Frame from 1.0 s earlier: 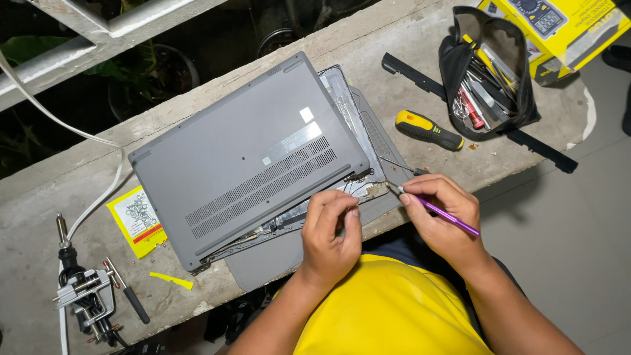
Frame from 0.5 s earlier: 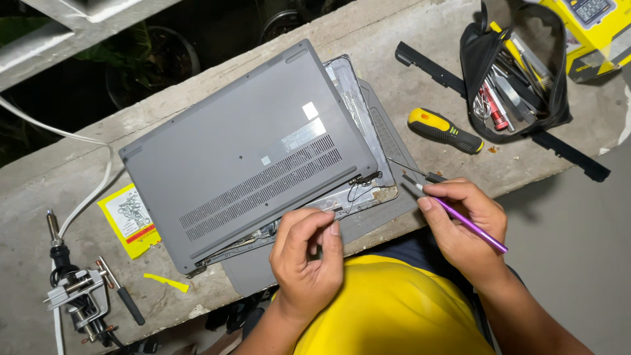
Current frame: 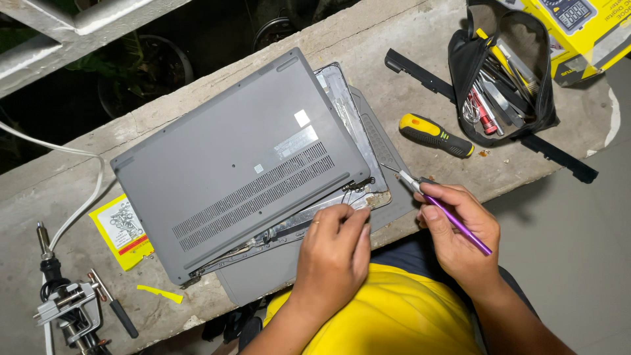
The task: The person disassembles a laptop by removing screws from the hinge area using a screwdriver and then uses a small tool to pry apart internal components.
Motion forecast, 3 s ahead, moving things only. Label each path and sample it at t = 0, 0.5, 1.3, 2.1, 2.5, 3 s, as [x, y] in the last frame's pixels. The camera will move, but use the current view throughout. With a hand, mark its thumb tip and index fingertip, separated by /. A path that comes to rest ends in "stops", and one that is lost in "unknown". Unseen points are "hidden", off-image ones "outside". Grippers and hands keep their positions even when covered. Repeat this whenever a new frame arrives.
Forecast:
purple craft knife: [446, 213] [442, 223] [436, 197] [421, 162] [448, 149] [459, 149]
yellow and black screwdriver: [436, 135] [436, 135] [436, 135] [432, 140] [449, 127] [459, 127]
thin black precision screwdriver: [418, 179] [418, 179] [418, 179] [412, 170] [431, 161] [453, 152]
left hand: [365, 226]/[366, 212] [373, 220]/[374, 205] [351, 234]/[345, 236] [361, 252]/[360, 253] [372, 253]/[370, 253] [371, 251]/[367, 247]
right hand: [427, 207]/[423, 188] [421, 208]/[417, 193] [420, 204]/[416, 190] [421, 182]/[416, 171] [451, 164]/[452, 164] [443, 187]/[441, 189]

